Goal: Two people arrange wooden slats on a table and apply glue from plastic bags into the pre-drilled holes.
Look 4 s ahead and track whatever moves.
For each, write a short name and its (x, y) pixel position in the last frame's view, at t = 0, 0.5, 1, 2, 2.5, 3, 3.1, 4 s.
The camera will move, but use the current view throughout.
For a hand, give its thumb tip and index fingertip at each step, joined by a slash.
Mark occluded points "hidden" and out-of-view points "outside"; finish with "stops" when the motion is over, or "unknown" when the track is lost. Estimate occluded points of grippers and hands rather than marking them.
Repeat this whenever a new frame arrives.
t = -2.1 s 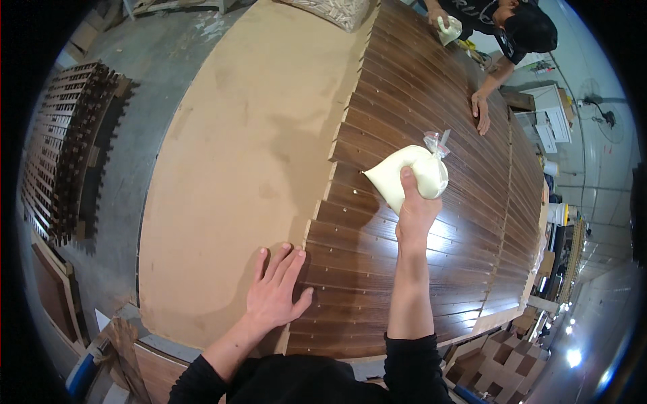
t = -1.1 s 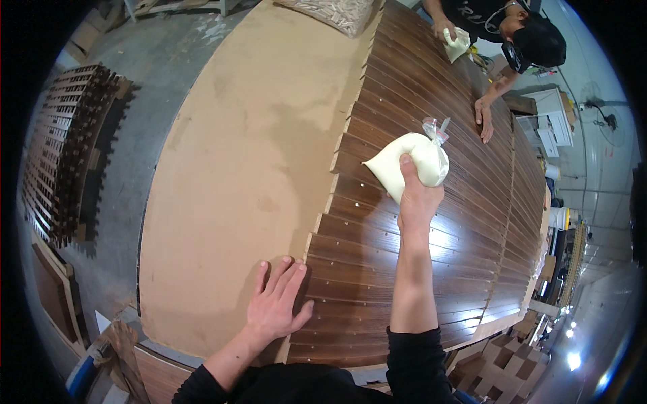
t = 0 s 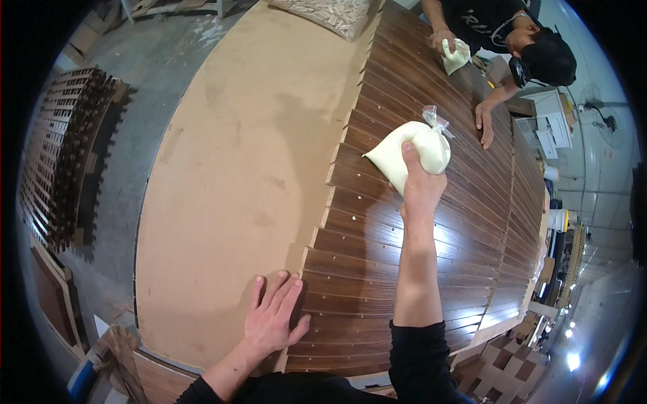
plastic bag of white glue: (410, 153) (406, 151) (418, 141) (419, 124) (432, 154) (416, 276) (410, 271) (444, 201)
left hand: (304, 318)/(296, 281) (305, 318)/(297, 281) (304, 320)/(297, 284) (306, 319)/(296, 286) (302, 321)/(294, 285) (343, 225)/(347, 189) (348, 198)/(352, 165) (339, 177)/(330, 139)
right hand: (404, 145)/(414, 139) (398, 143)/(410, 137) (414, 132)/(423, 127) (421, 112)/(425, 112) (450, 148)/(440, 141) (438, 280)/(419, 255) (434, 274)/(413, 251) (462, 199)/(448, 187)

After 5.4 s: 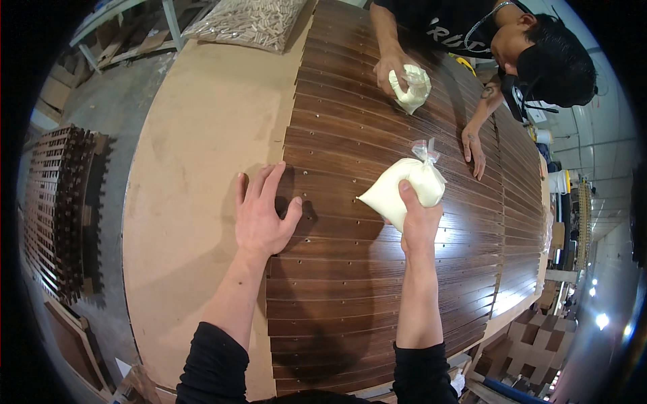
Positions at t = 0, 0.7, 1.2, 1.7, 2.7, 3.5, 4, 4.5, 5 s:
plastic bag of white glue: (404, 191) (407, 201) (403, 213) (409, 226) (406, 244) (390, 257) (390, 273) (385, 276) (387, 295)
right hand: (398, 184)/(406, 173) (400, 196)/(409, 184) (396, 207)/(408, 193) (402, 221)/(414, 209) (397, 242)/(412, 226) (378, 258)/(397, 239) (378, 277)/(393, 256) (369, 280)/(388, 258) (372, 301)/(392, 276)

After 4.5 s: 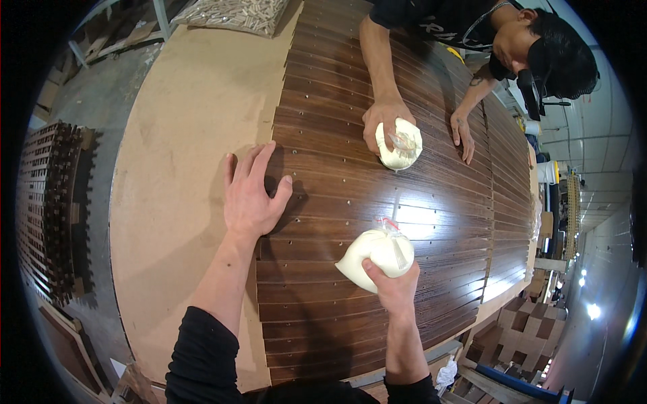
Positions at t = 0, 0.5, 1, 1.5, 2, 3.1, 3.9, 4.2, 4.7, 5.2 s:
plastic bag of white glue: (377, 258) (379, 276) (375, 279) (379, 298) (373, 299) (374, 317) (422, 366) (421, 376) (413, 372) (378, 331)
right hand: (361, 262)/(380, 239) (365, 283)/(384, 257) (358, 286)/(379, 261) (365, 304)/(384, 277) (356, 306)/(377, 281) (358, 323)/(379, 299) (444, 365)/(429, 348) (441, 378)/(428, 362) (436, 380)/(423, 352) (374, 332)/(386, 316)

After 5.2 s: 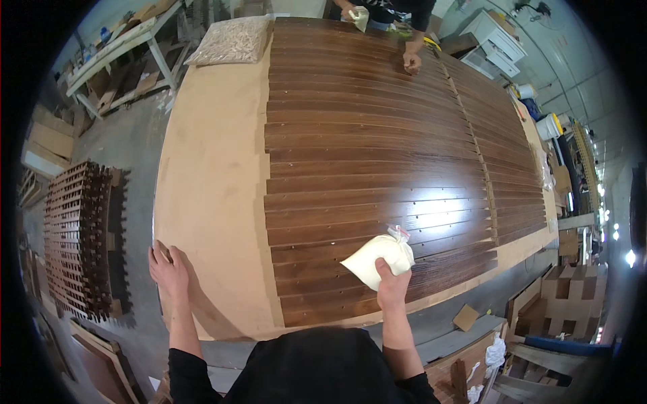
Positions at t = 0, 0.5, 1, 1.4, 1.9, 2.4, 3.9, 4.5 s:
plastic bag of white glue: (380, 260) (373, 255) (370, 256) (378, 266) (373, 270) (378, 276) (380, 301) (376, 301)
right hand: (375, 259)/(385, 245) (364, 255)/(377, 240) (358, 256)/(373, 241) (370, 267)/(383, 251) (362, 270)/(376, 255) (367, 278)/(382, 262) (370, 303)/(383, 286) (365, 304)/(379, 288)

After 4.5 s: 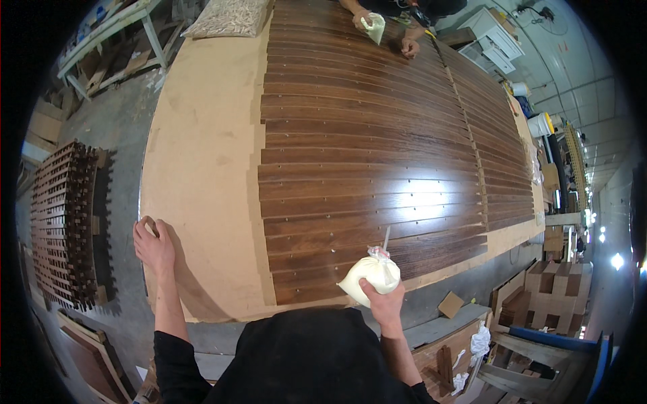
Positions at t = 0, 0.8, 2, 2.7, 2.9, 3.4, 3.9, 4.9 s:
plastic bag of white glue: (371, 279) (441, 320) (464, 287) (414, 274) (413, 273) (412, 271) (416, 273) (411, 258)
left hand: (156, 222)/(143, 220) (170, 228)/(159, 218) (289, 192)/(276, 161) (359, 295)/(357, 259) unknown
right hand: (360, 281)/(374, 265) (461, 322)/(454, 294) (486, 293)/(473, 264) (410, 277)/(417, 261) (409, 274)/(415, 262) (408, 272)/(413, 259) (412, 272)/(419, 261) (404, 260)/(414, 246)

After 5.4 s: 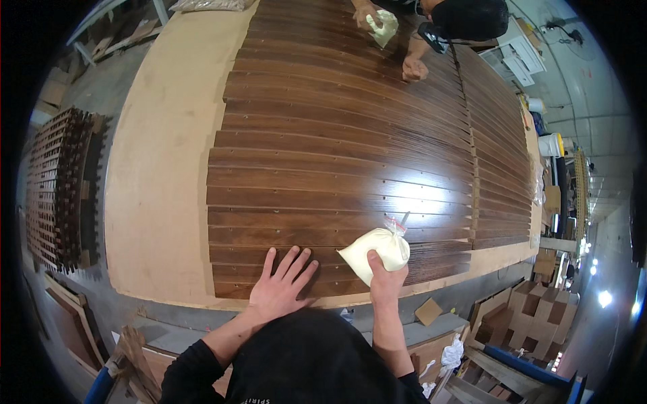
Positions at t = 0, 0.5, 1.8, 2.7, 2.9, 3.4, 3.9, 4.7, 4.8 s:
plastic bag of white glue: (376, 254) (372, 250) (377, 233) (375, 214) (380, 212) (376, 195) (375, 196) (374, 173) (372, 175)
right hand: (368, 252)/(382, 238) (363, 250)/(377, 237) (370, 230)/(384, 216) (365, 212)/(379, 198) (373, 208)/(388, 195) (369, 191)/(384, 179) (367, 191)/(382, 180) (366, 169)/(380, 159) (364, 171)/(379, 160)

